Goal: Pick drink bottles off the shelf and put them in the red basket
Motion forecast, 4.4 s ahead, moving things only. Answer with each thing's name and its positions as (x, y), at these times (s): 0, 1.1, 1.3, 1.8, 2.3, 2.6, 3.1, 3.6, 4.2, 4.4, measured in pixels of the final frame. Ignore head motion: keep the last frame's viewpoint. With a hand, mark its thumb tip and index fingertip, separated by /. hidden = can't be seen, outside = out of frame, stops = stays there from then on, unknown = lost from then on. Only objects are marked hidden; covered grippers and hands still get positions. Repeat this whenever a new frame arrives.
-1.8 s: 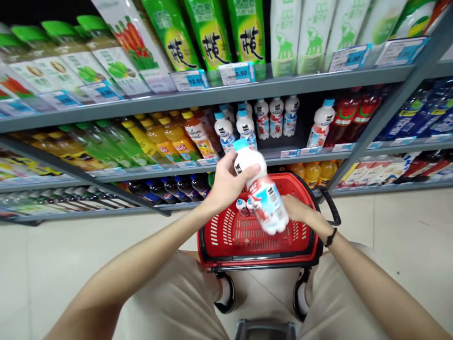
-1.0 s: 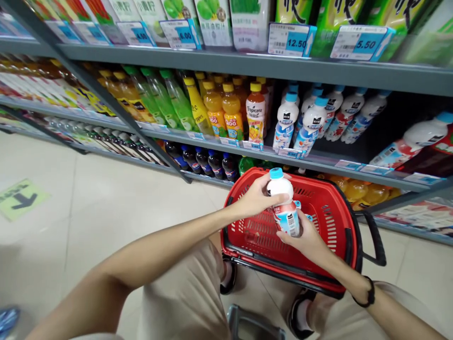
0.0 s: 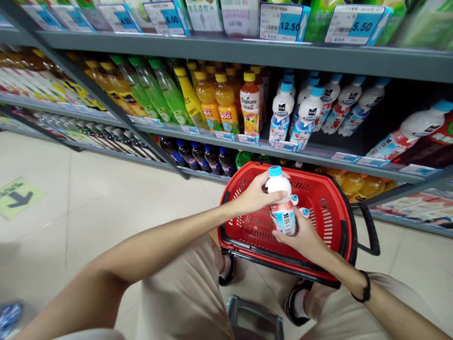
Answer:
white drink bottle with red label and blue cap: (282, 202) (282, 204) (282, 204) (282, 205) (282, 207) (281, 207) (285, 202) (289, 186) (287, 188) (286, 189)
left hand: (289, 195)/(288, 179) (290, 196)/(289, 181) (290, 196)/(289, 181) (290, 198)/(289, 182) (293, 197)/(289, 182) (291, 192)/(285, 179) (278, 175)/(280, 166) (272, 162)/(271, 160) (265, 156)/(271, 158) (265, 158)/(273, 158)
right hand: (273, 231)/(279, 214) (273, 233)/(279, 214) (273, 233)/(279, 214) (273, 234)/(279, 215) (274, 235)/(278, 215) (277, 234)/(277, 213) (295, 217)/(285, 226) (301, 213)/(303, 195) (300, 217)/(308, 196) (314, 203)/(304, 203)

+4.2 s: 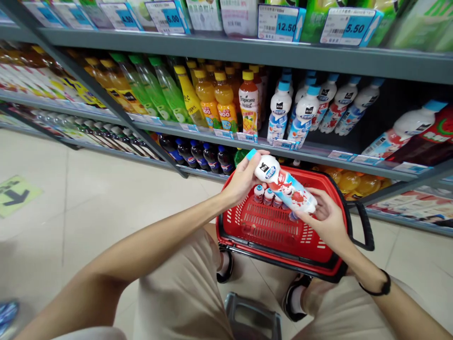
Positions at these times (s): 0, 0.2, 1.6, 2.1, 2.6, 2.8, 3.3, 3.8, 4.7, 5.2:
white drink bottle with red label and blue cap: (283, 182) (282, 183) hidden (301, 215) (298, 217) (298, 217) hidden hidden hidden hidden
white drink bottle with blue label and blue cap: (303, 117) (303, 117) (303, 117) (303, 117) (304, 119) (302, 122) (299, 175) (281, 182) (283, 189) (275, 189)
right hand: (296, 212)/(304, 192) (310, 198)/(300, 199) (320, 220)/(323, 216) (316, 220)/(321, 218) (313, 220)/(315, 216) (311, 219)/(313, 217) (319, 182)/(291, 195) (284, 208)/(295, 197) (286, 213)/(303, 204) (281, 217)/(290, 201)

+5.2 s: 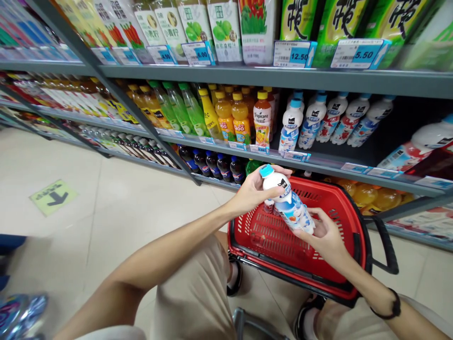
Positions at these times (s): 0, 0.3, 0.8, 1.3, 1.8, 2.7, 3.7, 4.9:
white drink bottle with blue label and blue cap: (287, 200) (284, 202) (285, 220) (282, 211) (280, 213) (279, 202) (282, 202) (287, 200)
left hand: (286, 191)/(287, 173) (283, 191)/(282, 174) (287, 204)/(291, 206) (281, 184)/(278, 191) (286, 187)/(284, 194) (267, 166)/(268, 169) (273, 171)/(276, 171) (288, 195)/(288, 169)
right hand: (294, 230)/(302, 213) (299, 226)/(295, 212) (299, 216)/(282, 233) (305, 218)/(292, 242) (291, 224)/(283, 223) (289, 234)/(293, 217) (290, 234)/(298, 213) (288, 234)/(290, 223)

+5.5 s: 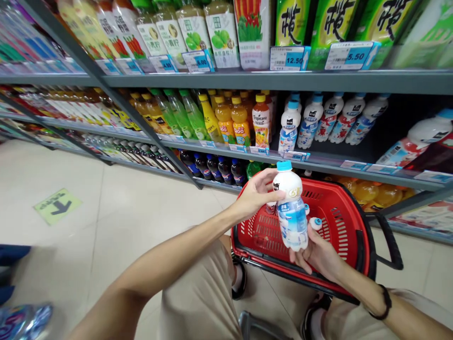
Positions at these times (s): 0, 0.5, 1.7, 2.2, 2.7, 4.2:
white drink bottle with blue label and blue cap: (291, 207) (286, 206) (299, 222) (303, 225) (303, 225) hidden
white drink bottle with blue label and blue cap: (310, 122) (310, 122) (310, 122) (310, 122) (314, 125) (285, 203)
left hand: (285, 197)/(284, 175) (291, 207)/(288, 186) (307, 228)/(305, 221) (318, 186)/(316, 187) (329, 122)/(327, 101) (292, 194)/(285, 177)
right hand: (306, 224)/(289, 245) (298, 222)/(292, 227) (317, 231)/(320, 227) (313, 232)/(314, 226) (317, 235)/(319, 230) (283, 234)/(285, 226)

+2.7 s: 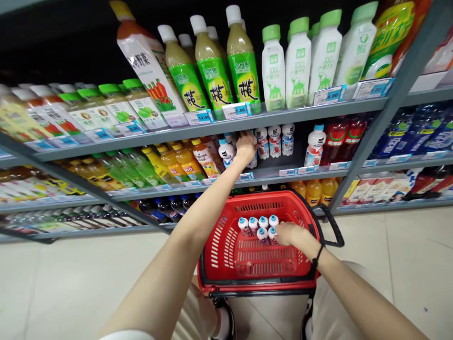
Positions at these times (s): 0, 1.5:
white drink bottle with blue label and blue cap: (250, 149) (233, 223)
left hand: (258, 145)/(250, 131) (224, 215)/(221, 201)
right hand: (273, 242)/(276, 236) (230, 253)/(237, 245)

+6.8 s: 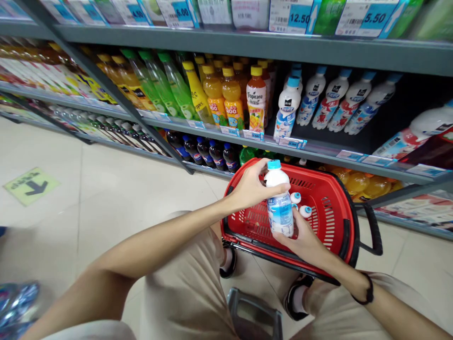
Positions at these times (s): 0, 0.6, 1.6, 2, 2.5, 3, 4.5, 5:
white drink bottle with blue label and blue cap: (280, 199) (277, 196) (280, 187) (284, 186) (280, 190) (274, 197) (271, 205) (271, 205)
right hand: (274, 232)/(277, 211) (285, 226)/(279, 214) (291, 210)/(294, 205) (309, 200)/(291, 208) (283, 223)/(289, 210) (284, 233)/(284, 219) (305, 211)/(301, 211) (308, 215)/(301, 216)

